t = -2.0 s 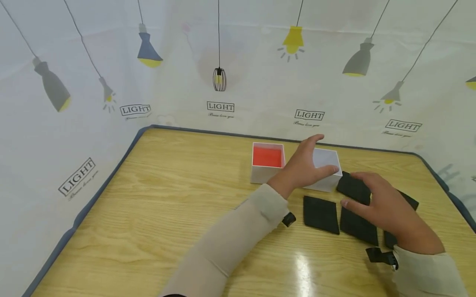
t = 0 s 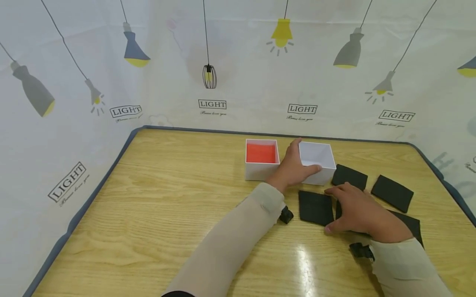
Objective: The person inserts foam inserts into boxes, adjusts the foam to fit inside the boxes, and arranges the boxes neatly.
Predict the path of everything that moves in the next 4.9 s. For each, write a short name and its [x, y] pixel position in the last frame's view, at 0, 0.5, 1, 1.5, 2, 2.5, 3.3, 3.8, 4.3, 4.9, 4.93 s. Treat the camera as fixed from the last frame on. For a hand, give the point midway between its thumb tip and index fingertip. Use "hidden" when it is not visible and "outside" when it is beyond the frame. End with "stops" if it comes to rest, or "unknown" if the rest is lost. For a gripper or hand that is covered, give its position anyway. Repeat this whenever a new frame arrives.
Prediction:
black foam square: [315, 208] [316, 208] [317, 205] [318, 203] [320, 201] [321, 201] [329, 197] [332, 186] [332, 175] [330, 164] [329, 164]
right hand: [320, 208] [320, 208] [322, 202] [323, 197] [325, 195] [326, 194] [335, 190] [338, 182] [337, 174] [336, 163] [336, 162]

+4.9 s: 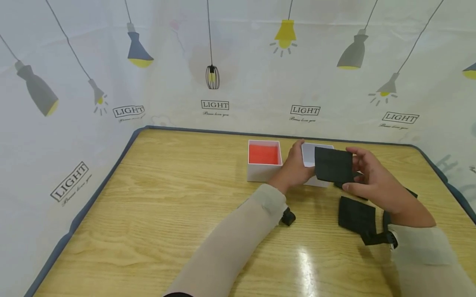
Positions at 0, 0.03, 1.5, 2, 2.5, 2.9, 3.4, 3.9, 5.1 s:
black foam square: [333, 165] [333, 165] [323, 151] [323, 151] [321, 152] [320, 153] [320, 154] [317, 154] [314, 155]
right hand: [340, 164] [339, 164] [329, 150] [328, 150] [326, 150] [325, 152] [326, 153] [317, 160] [312, 168]

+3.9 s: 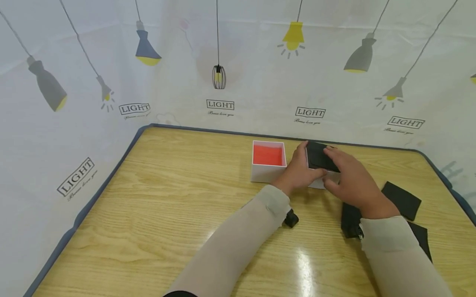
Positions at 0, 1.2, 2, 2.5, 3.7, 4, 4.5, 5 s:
right hand: [321, 163] [316, 170] [316, 171] [321, 169] [352, 196] [358, 206] [361, 217] [357, 218]

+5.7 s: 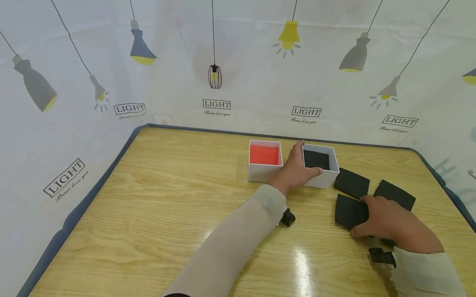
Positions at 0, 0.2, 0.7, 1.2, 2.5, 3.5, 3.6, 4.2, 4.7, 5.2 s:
black foam square: [353, 214] [352, 211] [352, 205] [355, 194] [354, 181] [349, 173] [347, 173] [340, 165] [334, 155] [328, 152]
right hand: [352, 212] [350, 209] [350, 202] [349, 192] [351, 178] [345, 170] [343, 170] [339, 164] [333, 153] [327, 149]

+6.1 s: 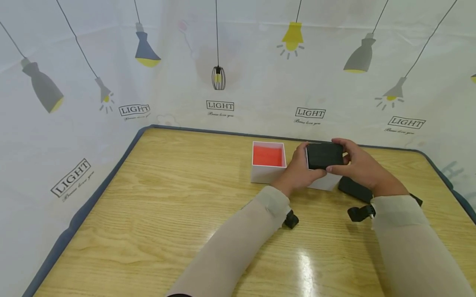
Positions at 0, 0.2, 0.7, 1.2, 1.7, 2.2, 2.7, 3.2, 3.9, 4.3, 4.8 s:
right hand: [325, 152] [323, 153] [323, 154] [325, 154] [324, 167] [321, 174] [318, 175] [317, 176] [313, 172] stops

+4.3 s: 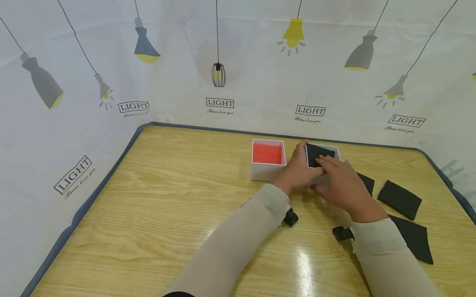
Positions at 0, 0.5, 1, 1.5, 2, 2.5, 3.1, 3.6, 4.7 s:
right hand: [312, 172] [313, 170] [307, 166] [303, 168] [307, 166] [320, 165] [343, 174] [366, 187] unknown

